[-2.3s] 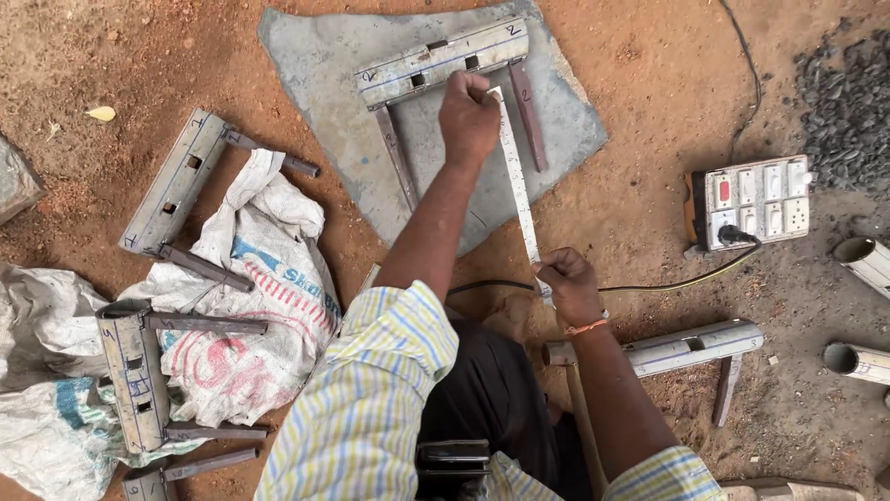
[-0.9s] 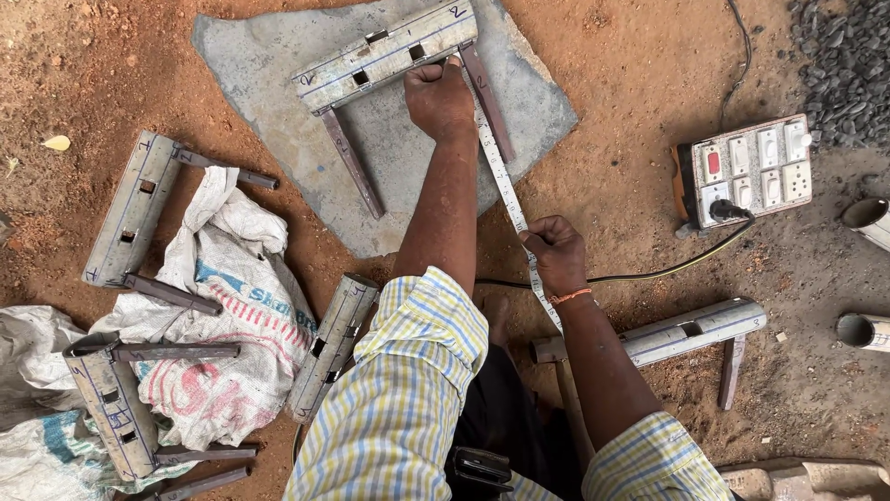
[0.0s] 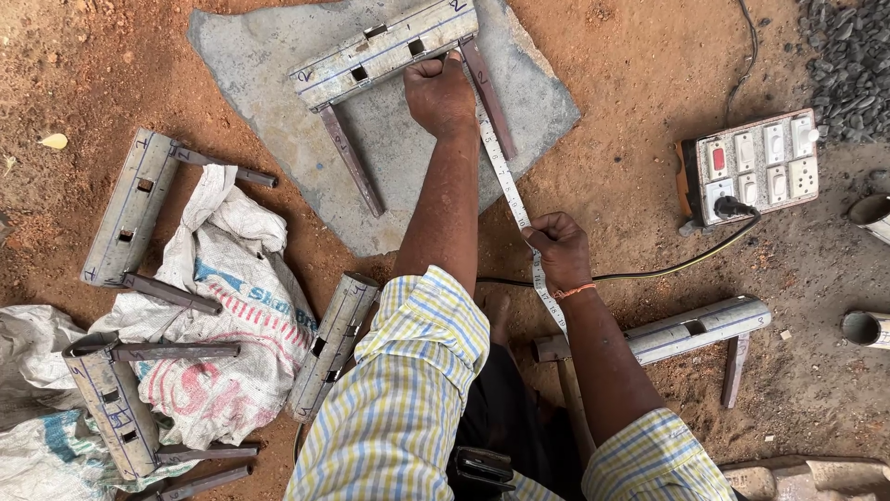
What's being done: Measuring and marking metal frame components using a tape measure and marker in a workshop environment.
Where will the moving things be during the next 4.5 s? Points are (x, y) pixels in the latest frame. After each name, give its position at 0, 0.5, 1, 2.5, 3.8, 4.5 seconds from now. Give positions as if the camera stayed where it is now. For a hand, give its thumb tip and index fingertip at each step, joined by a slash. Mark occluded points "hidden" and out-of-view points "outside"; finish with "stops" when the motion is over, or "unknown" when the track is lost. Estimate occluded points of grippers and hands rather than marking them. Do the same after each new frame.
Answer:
white measuring tape: (508, 189) (510, 189) (507, 186) (354, 223) (376, 219) (376, 220)
left hand: (454, 56)/(443, 67) (454, 56)/(443, 67) (450, 51)/(441, 64) (305, 127)/(286, 133) (333, 114)/(316, 123) (334, 115)/(318, 122)
right hand: (525, 231)/(535, 226) (526, 231)/(535, 226) (525, 229)/(535, 223) (395, 305)/(395, 296) (405, 290)/(410, 283) (408, 290)/(411, 284)

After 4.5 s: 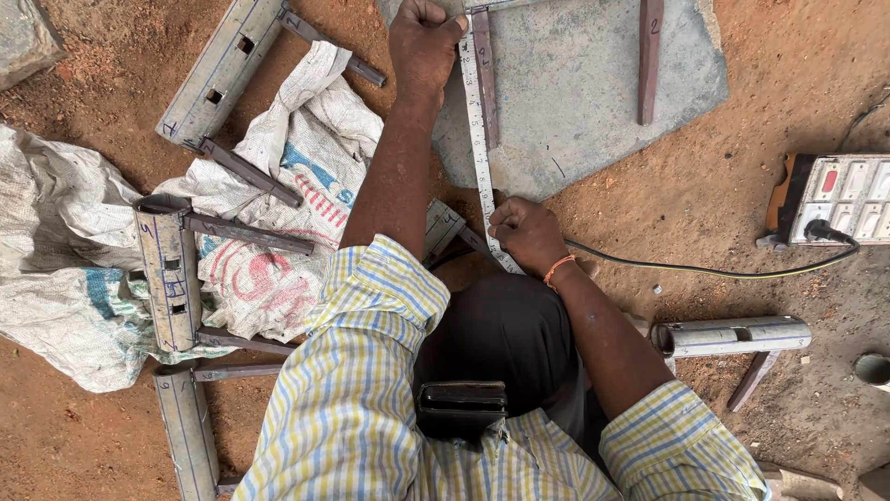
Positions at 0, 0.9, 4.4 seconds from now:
left hand: (461, 20)/(445, 23) (463, 28)/(446, 27) (607, 378)/(604, 372)
right hand: (492, 230)/(496, 225) (495, 235)/(499, 229) (672, 444)/(682, 404)

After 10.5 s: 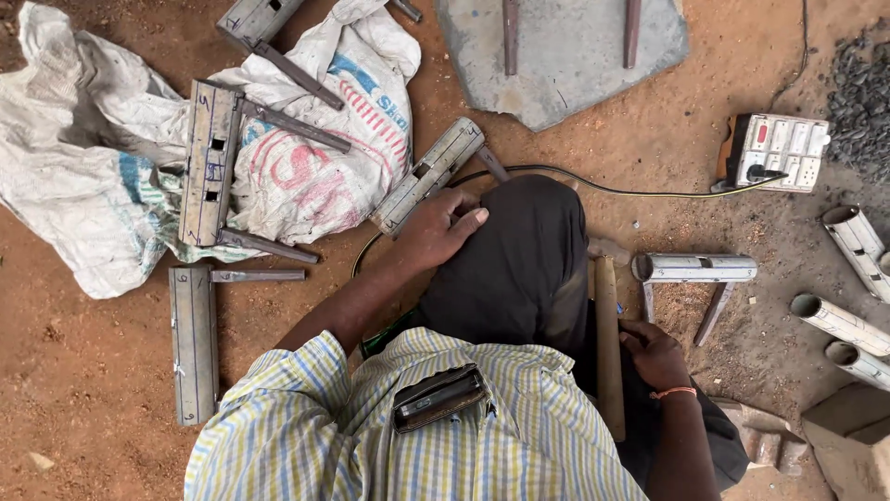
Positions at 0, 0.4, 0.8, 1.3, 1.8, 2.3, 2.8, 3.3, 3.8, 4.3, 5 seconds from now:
metal pipe frame with two prongs, marked 2: (570, 21) (570, 21) (570, 21) outside outside outside outside stops
metal pipe frame with two prongs, marked 4: (428, 175) (428, 175) (428, 175) (428, 175) (428, 175) (428, 175) (428, 175) (433, 154) (424, 116) outside outside
left hand: (486, 219)/(475, 203) (528, 160)/(502, 112) (555, 139)/(530, 84) outside unknown
right hand: (623, 335)/(623, 323) (624, 330)/(623, 321) (624, 328)/(623, 320) (612, 325)/(609, 318) (605, 321)/(601, 314) (604, 314)/(601, 305) (607, 306)/(605, 299) (613, 310)/(613, 300) (617, 316)/(617, 304) (603, 307)/(604, 294) (593, 307)/(594, 298)

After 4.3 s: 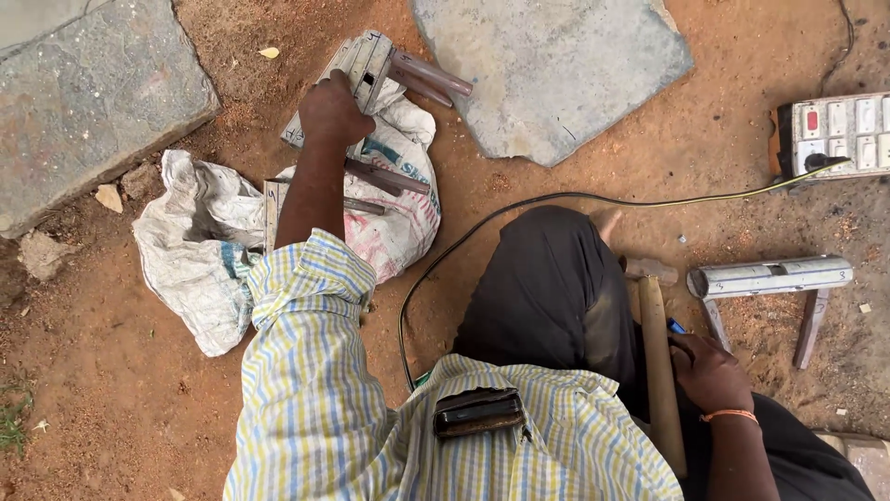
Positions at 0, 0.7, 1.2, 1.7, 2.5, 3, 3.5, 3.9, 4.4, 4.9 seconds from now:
metal pipe frame with two prongs, marked 5: (275, 220) (275, 220) (275, 220) (275, 220) (275, 210) (300, 213) (345, 258) (360, 257) (356, 247) (367, 273)
left hand: (368, 127)/(343, 91) (430, 121)/(407, 70) (459, 114)/(443, 96) (469, 158)/(443, 112) (290, 232)/(250, 202) (313, 244)/(273, 212) (360, 297)/(310, 263) (367, 298)/(325, 254) (379, 306)/(334, 261) (348, 368)/(339, 329)
right hand: (674, 350)/(675, 336) (665, 351)/(667, 340) (661, 346)/(661, 336) (685, 305)/(645, 292) (700, 307)/(686, 306) (609, 288)/(606, 277) (435, 259)/(432, 234) (429, 278)/(424, 253) (363, 240)/(361, 194) (373, 227)/(375, 193)

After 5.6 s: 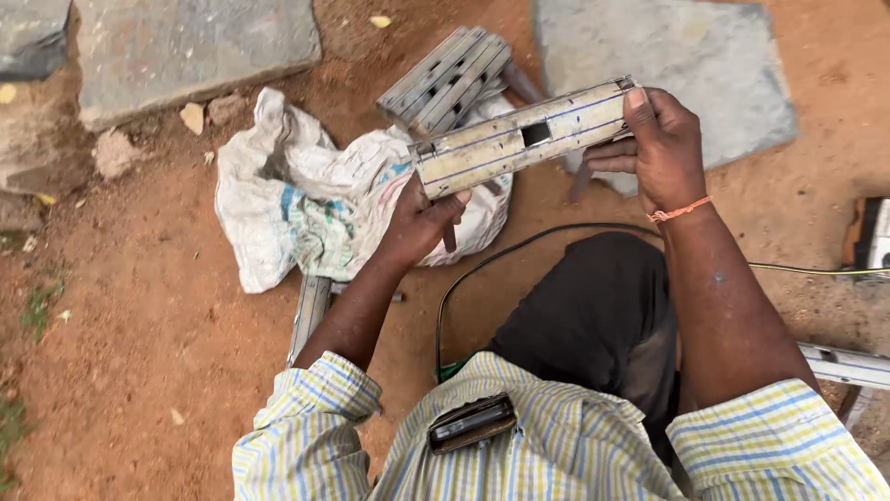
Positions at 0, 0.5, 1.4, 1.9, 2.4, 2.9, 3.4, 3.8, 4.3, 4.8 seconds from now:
metal pipe frame with two prongs, marked 5: (526, 138) (672, 2) outside outside outside outside outside outside outside outside
left hand: (466, 198)/(464, 175) (598, 83)/(586, 76) (575, 86)/(575, 43) (576, 82)/(571, 50) (576, 61)/(571, 49) (574, 61)/(571, 47) stops
right hand: (630, 91)/(609, 101) (741, 22)/(725, 50) (566, 135)/(583, 121) (561, 146)/(574, 128) (561, 139)/(575, 118) (558, 138)/(572, 117) (561, 139)/(573, 117) stops

